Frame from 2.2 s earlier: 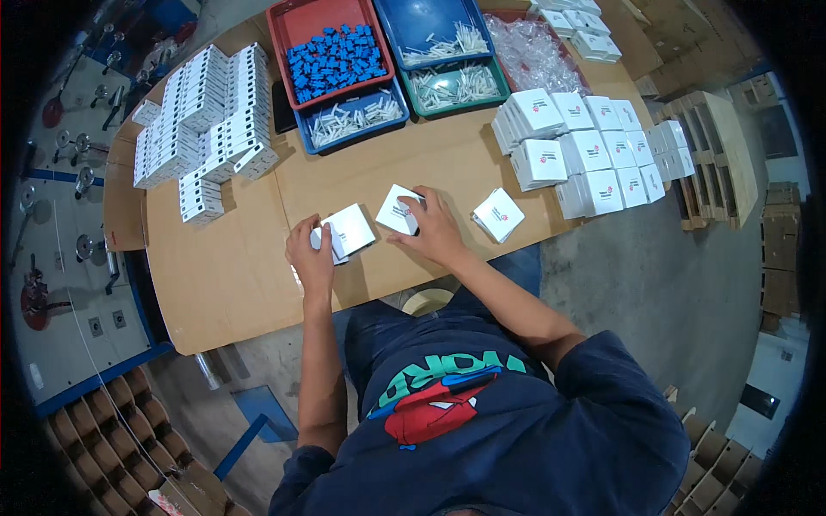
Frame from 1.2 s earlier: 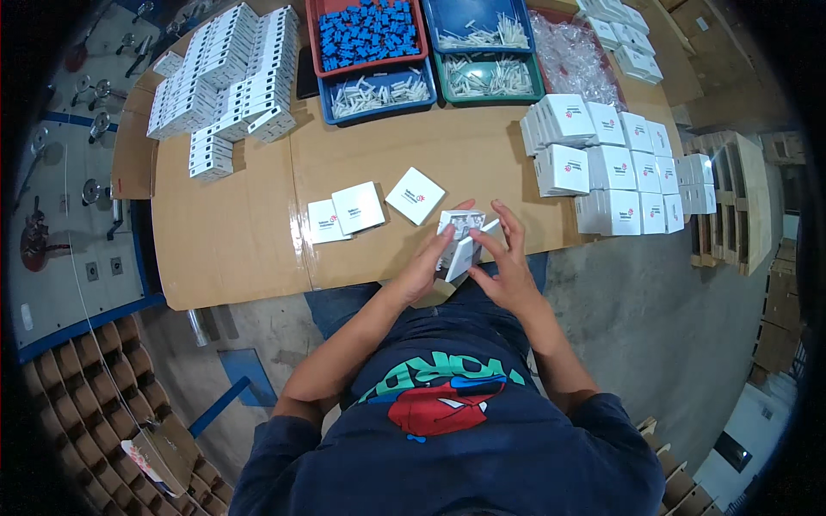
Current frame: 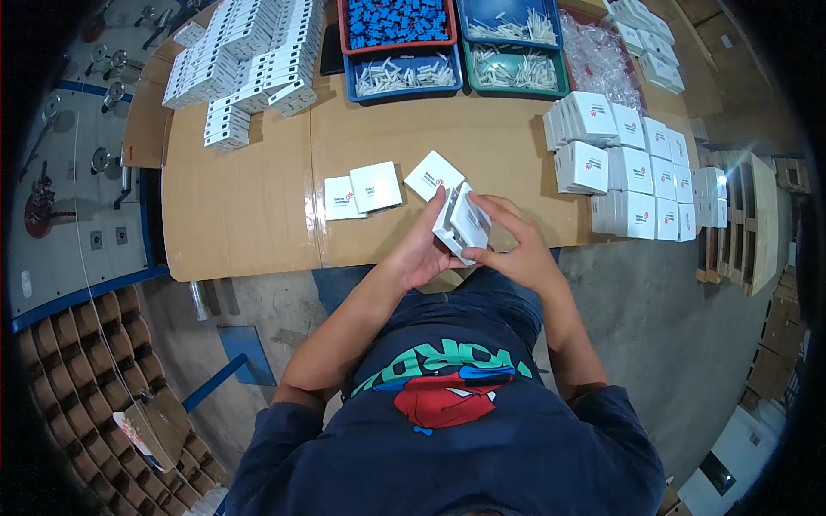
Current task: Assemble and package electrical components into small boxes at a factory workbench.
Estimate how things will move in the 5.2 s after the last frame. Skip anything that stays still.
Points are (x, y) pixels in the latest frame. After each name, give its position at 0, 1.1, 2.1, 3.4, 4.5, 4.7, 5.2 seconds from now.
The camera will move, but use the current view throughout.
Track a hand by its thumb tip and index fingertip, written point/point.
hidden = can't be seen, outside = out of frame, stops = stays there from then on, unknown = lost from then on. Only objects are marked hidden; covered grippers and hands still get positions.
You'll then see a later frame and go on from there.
white square plastic box with logo lid: (461, 223) (465, 230) (486, 218) (471, 185) (471, 210) (466, 209) (569, 185)
left hand: (439, 186)/(476, 203) (458, 244)/(453, 227) (482, 239)/(477, 215) (459, 198)/(463, 188) (467, 205)/(492, 219) (466, 206)/(490, 218) (492, 202)/(501, 202)
right hand: (471, 254)/(472, 199) (474, 218)/(485, 192) (533, 171)/(499, 205) (468, 216)/(462, 208) (468, 217)/(449, 237) (474, 215)/(451, 232) (561, 201)/(551, 196)

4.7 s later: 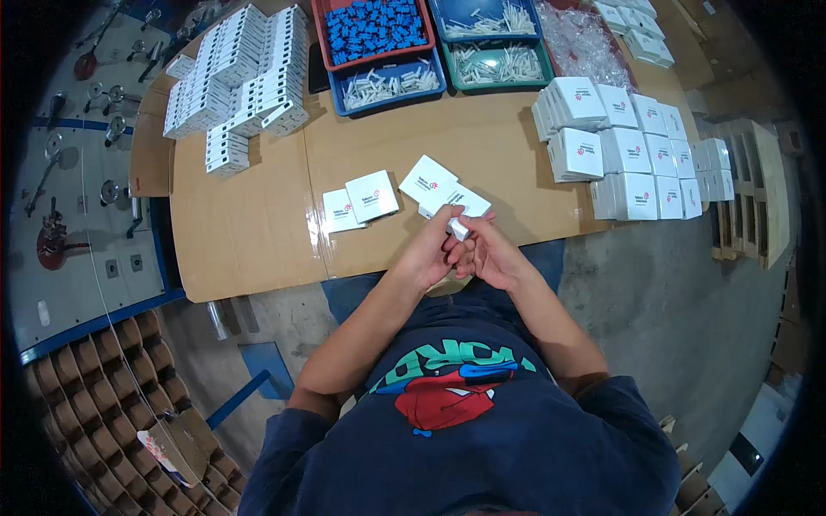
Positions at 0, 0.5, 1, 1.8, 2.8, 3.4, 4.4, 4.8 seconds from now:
white square plastic box with logo lid: (458, 209) (563, 173) (589, 156) stops
white square box lid with logo: (427, 181) (427, 181) (427, 181) (427, 181) (427, 181) (434, 233) (432, 320) (433, 325)
white square plastic box base: (426, 183) (426, 183) (426, 183) (426, 183) (426, 183) (426, 237) (430, 320) (433, 325)
left hand: (459, 206)/(486, 215) (484, 199)/(497, 199) (567, 170)/(560, 163) (489, 269)/(497, 268) (380, 301)/(332, 285) (392, 248)/(390, 227) (415, 261)/(445, 268) (423, 280)/(436, 266)
right hand: (468, 214)/(448, 234) (556, 191)/(546, 187) (588, 176)/(584, 175) (598, 188)/(594, 185) (515, 262)/(533, 254) (426, 241)/(422, 208) (411, 283)/(423, 283) (416, 302)/(425, 295)

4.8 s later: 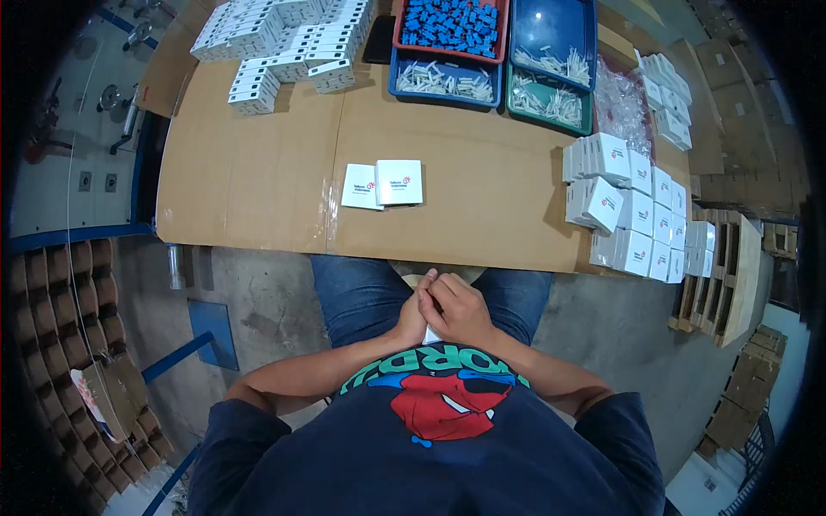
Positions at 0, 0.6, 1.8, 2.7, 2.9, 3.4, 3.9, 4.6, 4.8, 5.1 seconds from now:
white square box lid with logo: (432, 326) (427, 332) (511, 202) stops
white square plastic box base: (429, 326) (424, 331) (436, 244) (443, 229) (442, 221) (449, 220) stops
small clear plastic parts bag: hidden hidden (441, 234) (493, 210) (495, 209) (499, 198) (514, 150) (528, 108) (528, 109) hidden
small blue connector: hidden hidden (431, 266) (441, 251) (443, 244) stops
left hand: (423, 279)/(436, 269) (422, 288)/(432, 269) (416, 209)/(449, 207) (434, 212)/(424, 198) (441, 221)/(424, 202) (440, 265)/(442, 234) (361, 291)/(364, 277) stops
right hand: (421, 299)/(431, 294) (423, 302)/(430, 297) (459, 239)/(468, 231) (500, 207)/(495, 195) (507, 202)/(500, 194) (514, 192)/(504, 185) (532, 136)/(515, 129) (537, 99)/(532, 98) (537, 99)/(526, 91) (534, 106)/(535, 90)

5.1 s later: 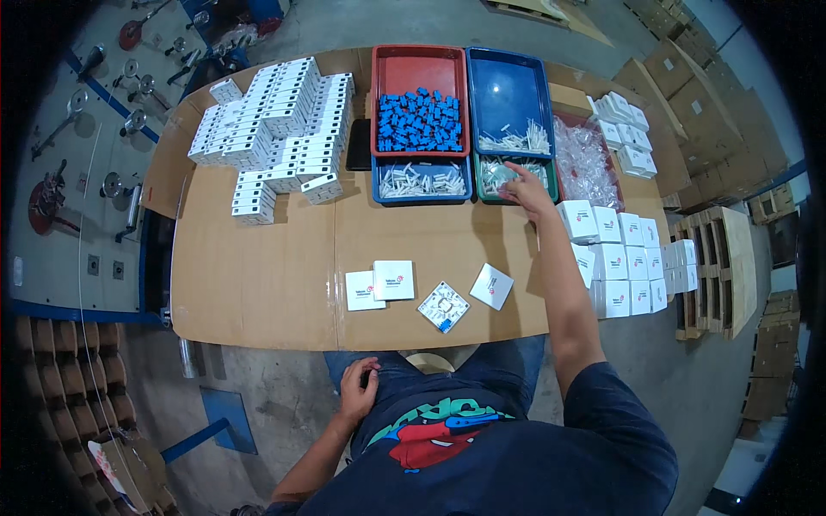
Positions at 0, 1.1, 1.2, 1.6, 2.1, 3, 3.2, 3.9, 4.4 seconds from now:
white square plastic box base: (443, 307) (443, 307) (443, 307) (443, 307) (443, 307) (441, 306) (436, 325) (426, 342) (427, 346)
small blue connector: (445, 326) (445, 326) (445, 326) (445, 326) (445, 326) (447, 326) (448, 341) (449, 351) hidden
left hand: (373, 372)/(374, 360) (376, 378)/(337, 351) (377, 379)/(338, 350) (369, 382)/(343, 350) (374, 388)/(346, 357) (407, 323)/(430, 340) (416, 315)/(450, 326) (423, 335)/(430, 315) (423, 344)/(425, 322)
right hand: (504, 185)/(503, 168) (524, 160)/(523, 159) (522, 162)/(523, 161) (540, 167)/(543, 168) (552, 158)/(555, 158) (440, 337)/(453, 321) (444, 352)/(449, 336) (445, 363)/(446, 352) (469, 203)/(457, 182)

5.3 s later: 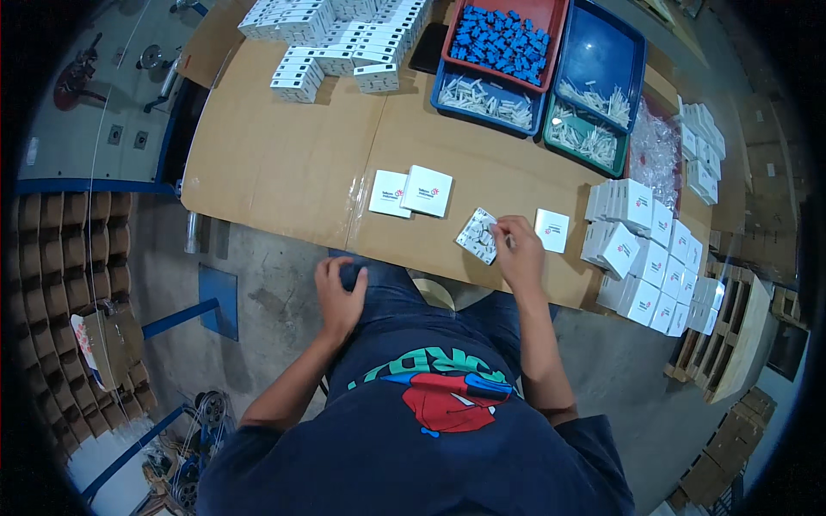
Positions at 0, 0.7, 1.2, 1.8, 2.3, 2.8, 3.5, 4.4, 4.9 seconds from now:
white square box lid with logo: (427, 190) (436, 237) (446, 278) (447, 302) (446, 301) (446, 305) (461, 292) (493, 297) (487, 314)
white square plastic box base: (426, 193) (430, 237) (441, 278) (441, 302) (441, 301) (440, 304) (430, 301) (429, 256) (429, 257)
small clear plastic parts bag: hidden hidden hidden hidden hidden hidden (432, 292) (471, 238) (481, 215)
small blue connector: hidden hidden hidden hidden hidden hidden (447, 313) (443, 274) (447, 274)
left hand: (365, 272)/(353, 259) (412, 236)/(412, 216) (444, 284)/(447, 268) (447, 308)/(441, 278) (448, 303)/(440, 276) (453, 305)/(449, 283) (432, 300)/(439, 264) (417, 220)/(451, 231) (425, 234)/(448, 234)
right hand: (495, 229)/(499, 224) (431, 260)/(431, 215) (445, 307)/(453, 262) (453, 325)/(450, 280) (455, 324)/(448, 280) (452, 332)/(448, 286) (471, 315)/(469, 275) (476, 247)/(478, 241) (448, 288)/(449, 262)

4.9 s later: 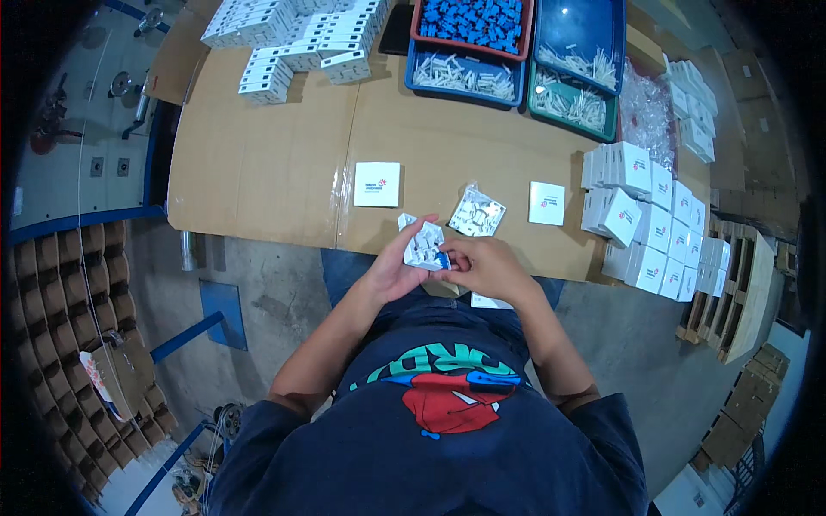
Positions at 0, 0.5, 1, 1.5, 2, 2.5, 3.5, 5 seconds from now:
white square box lid with logo: (489, 297) (480, 291) (529, 137) (453, 211) (456, 243) (468, 223) (451, 234) (450, 231)
white square plastic box base: (423, 244) (411, 242) (410, 250) (446, 241) (437, 252) (438, 227) stops
left hand: (415, 222)/(440, 219) (407, 236)/(427, 220) (387, 222)/(427, 228) (422, 202)/(473, 212) (427, 202)/(472, 215) (426, 209)/(442, 188) (424, 230)/(445, 201) (431, 233)/(444, 191)
right hand: (445, 275)/(443, 248) (435, 268)/(433, 245) (528, 79)/(528, 79) (469, 213)/(466, 202) (476, 274)/(468, 244) (453, 245)/(472, 196) (438, 260)/(463, 209) (441, 257)/(461, 201)

